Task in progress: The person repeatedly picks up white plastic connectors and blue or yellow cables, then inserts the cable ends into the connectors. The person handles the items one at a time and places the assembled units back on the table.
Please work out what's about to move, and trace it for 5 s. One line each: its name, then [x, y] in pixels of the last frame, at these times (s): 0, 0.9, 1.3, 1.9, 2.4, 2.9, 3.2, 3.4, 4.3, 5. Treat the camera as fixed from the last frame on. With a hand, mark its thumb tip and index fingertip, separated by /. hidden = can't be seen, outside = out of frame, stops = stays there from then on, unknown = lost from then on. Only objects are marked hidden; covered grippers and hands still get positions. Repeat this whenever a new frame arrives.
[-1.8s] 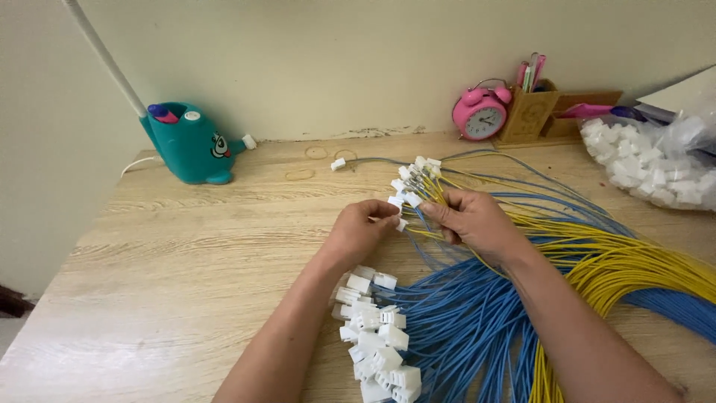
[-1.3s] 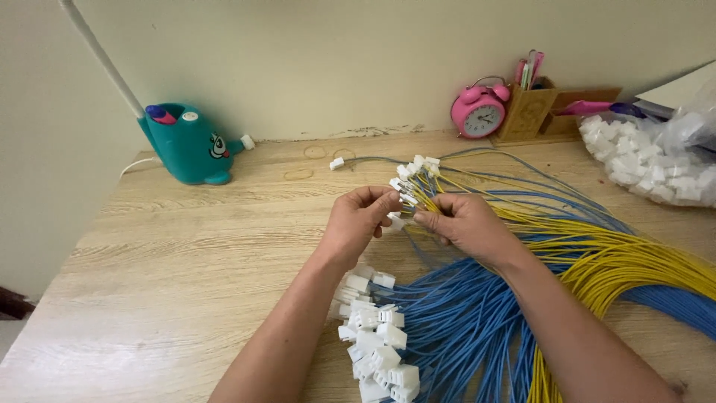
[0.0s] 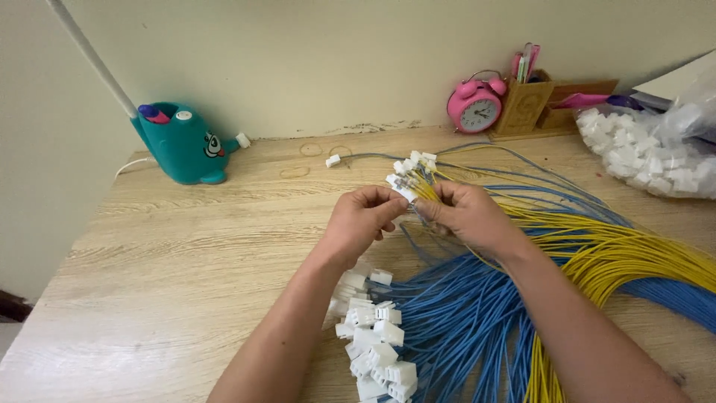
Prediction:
bunch of yellow cables: [425, 190] [428, 201] [431, 194] [435, 188] [444, 180] [441, 180] [441, 181] [440, 180] [428, 195] [427, 198]
white connector with blue cable: [381, 276] [381, 276] [381, 276] [384, 280] [388, 218] [386, 218] [388, 213] [382, 209] [385, 212] [386, 214]
left hand: [405, 205]/[401, 204] [394, 203]/[387, 208] [399, 218]/[392, 216] [391, 284]/[395, 271] [387, 205]/[393, 210] [381, 197]/[395, 211] [381, 204]/[391, 203] [380, 207]/[388, 193] [382, 214]/[389, 203] [383, 217]/[389, 205]
right hand: [415, 205]/[422, 212] [415, 212]/[416, 207] [423, 202]/[425, 207] [426, 194]/[430, 208] [437, 187]/[441, 200] [430, 185]/[434, 201] [431, 187]/[437, 204] [431, 188]/[435, 203] [421, 209]/[422, 216] [420, 214]/[423, 222]

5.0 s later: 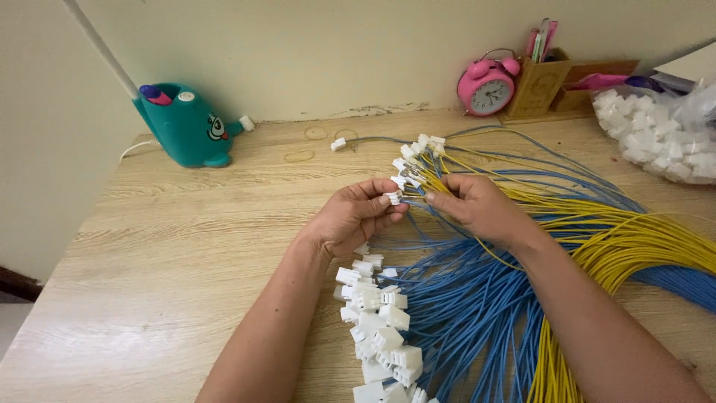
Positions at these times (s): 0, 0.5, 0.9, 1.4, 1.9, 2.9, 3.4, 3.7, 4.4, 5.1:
bunch of yellow cables: [435, 182] [443, 184] [443, 183] [441, 185] [439, 186] [450, 169] [465, 156] [486, 147] [458, 156] [437, 177]
white connector with blue cable: [364, 239] [364, 239] [364, 239] [364, 239] [364, 239] [364, 239] [366, 229] [366, 230] [387, 198] [407, 193]
left hand: [389, 201]/[396, 189] [388, 199]/[397, 187] [389, 199]/[399, 185] [401, 196]/[406, 183] [402, 194]/[406, 185] [374, 197]/[372, 178] [366, 242]/[374, 221] [367, 241]/[375, 226] [382, 194]/[387, 186] [404, 181]/[407, 171]
right hand: [428, 198]/[431, 207] [426, 195]/[431, 199] [426, 197]/[437, 201] [424, 195]/[437, 204] [429, 195]/[436, 205] [438, 178]/[445, 193] [451, 167]/[457, 178] [472, 158]/[476, 167] [450, 165]/[454, 178] [434, 188]/[441, 201]

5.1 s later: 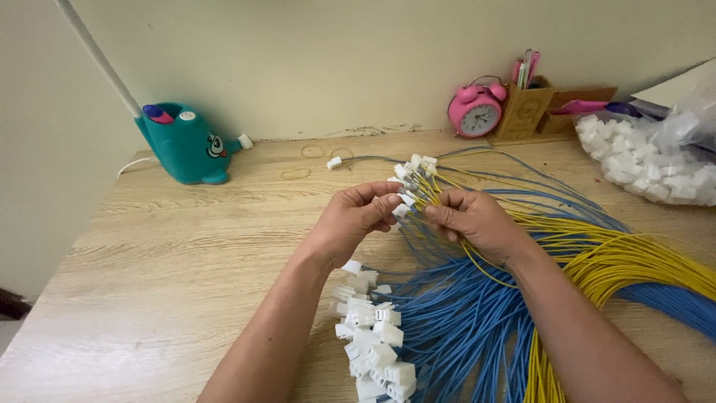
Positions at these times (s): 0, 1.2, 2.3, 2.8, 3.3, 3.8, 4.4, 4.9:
bunch of yellow cables: [430, 195] [437, 190] [444, 181] [439, 189] [436, 194] [437, 197] [435, 202] [432, 201]
white connector with blue cable: [401, 209] [395, 205] [381, 203] [382, 201] [388, 204] [388, 202] [392, 202] [397, 205]
left hand: [398, 198]/[401, 189] [396, 194]/[399, 202] [375, 196]/[388, 188] [377, 196]/[385, 181] [381, 204]/[392, 188] [382, 203]/[388, 188] [387, 200]/[388, 190] [391, 202]/[392, 193]
right hand: [427, 205]/[434, 218] [428, 206]/[435, 211] [433, 192]/[440, 202] [430, 204]/[439, 211] [423, 208]/[428, 208] [425, 211]/[430, 208] [425, 207]/[428, 213] [423, 206]/[423, 210]

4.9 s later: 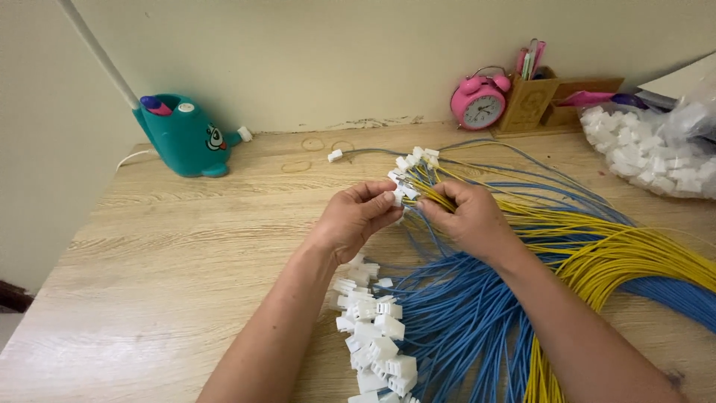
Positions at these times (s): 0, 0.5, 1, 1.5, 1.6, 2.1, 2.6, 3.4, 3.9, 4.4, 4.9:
white connector with blue cable: [356, 259] [356, 259] [356, 259] [356, 259] [356, 259] [356, 259] [356, 259] [355, 258] [354, 252] [371, 200] [381, 197]
left hand: [393, 196]/[393, 187] [395, 195]/[395, 187] [396, 196]/[397, 187] [387, 193]/[388, 183] [395, 187]/[396, 182] [398, 193]/[398, 192] [392, 208]/[392, 191] [348, 263]/[358, 253] [353, 268]/[362, 252] [365, 196]/[374, 195] [371, 188]/[383, 190]

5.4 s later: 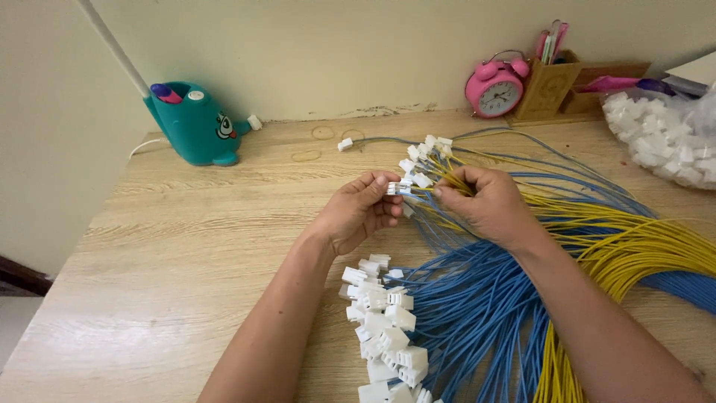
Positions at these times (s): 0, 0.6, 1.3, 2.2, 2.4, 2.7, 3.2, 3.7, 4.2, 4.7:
left hand: [384, 177]/[398, 178] [384, 177]/[399, 181] [391, 177]/[394, 180] [396, 180]/[399, 180] [392, 177]/[398, 181] [397, 178]/[401, 184] [405, 183]/[408, 185] [403, 189]/[404, 184] stops
right hand: [440, 192]/[440, 189] [441, 191]/[437, 185] [439, 186]/[438, 186] [437, 193]/[437, 192] [434, 189]/[434, 190] [432, 191]/[430, 193] [430, 189]/[430, 197] [439, 190]/[434, 195] [435, 192]/[432, 197] [433, 196]/[428, 198]

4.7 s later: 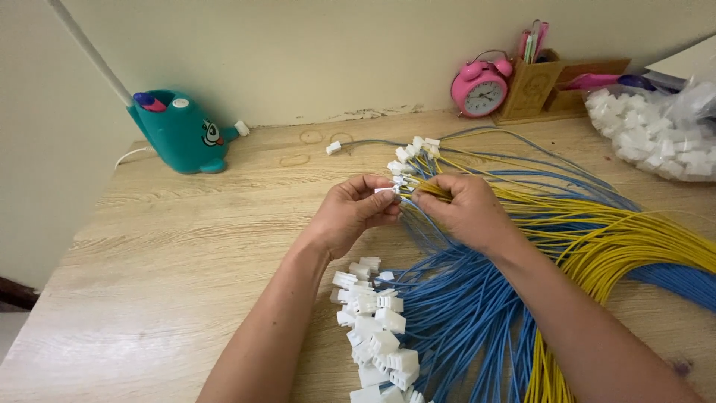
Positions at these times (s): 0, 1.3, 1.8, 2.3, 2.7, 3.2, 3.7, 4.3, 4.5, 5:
bunch of yellow cables: [432, 188] [432, 180] [429, 171] [418, 185] [427, 180] [429, 181] [415, 198] [418, 194] [428, 184] [437, 182]
white connector with blue cable: [370, 264] [370, 264] [370, 264] [370, 264] [370, 264] [370, 264] [370, 264] [379, 243] [388, 207] [384, 194]
left hand: [391, 193]/[390, 185] [391, 189]/[391, 179] [381, 187]/[376, 172] [410, 189]/[408, 189] [380, 180]/[385, 173] [386, 179]/[394, 174] [373, 259]/[377, 237] [380, 251]/[387, 238] [383, 206]/[391, 199] [379, 195]/[387, 182]
right hand: [420, 196]/[416, 199] [422, 183]/[424, 199] [427, 176]/[429, 187] [417, 191]/[426, 203] [433, 181]/[437, 196] [425, 187]/[424, 191] [411, 208]/[412, 216] [413, 205]/[416, 210] [420, 193]/[423, 199] [426, 191]/[425, 197]

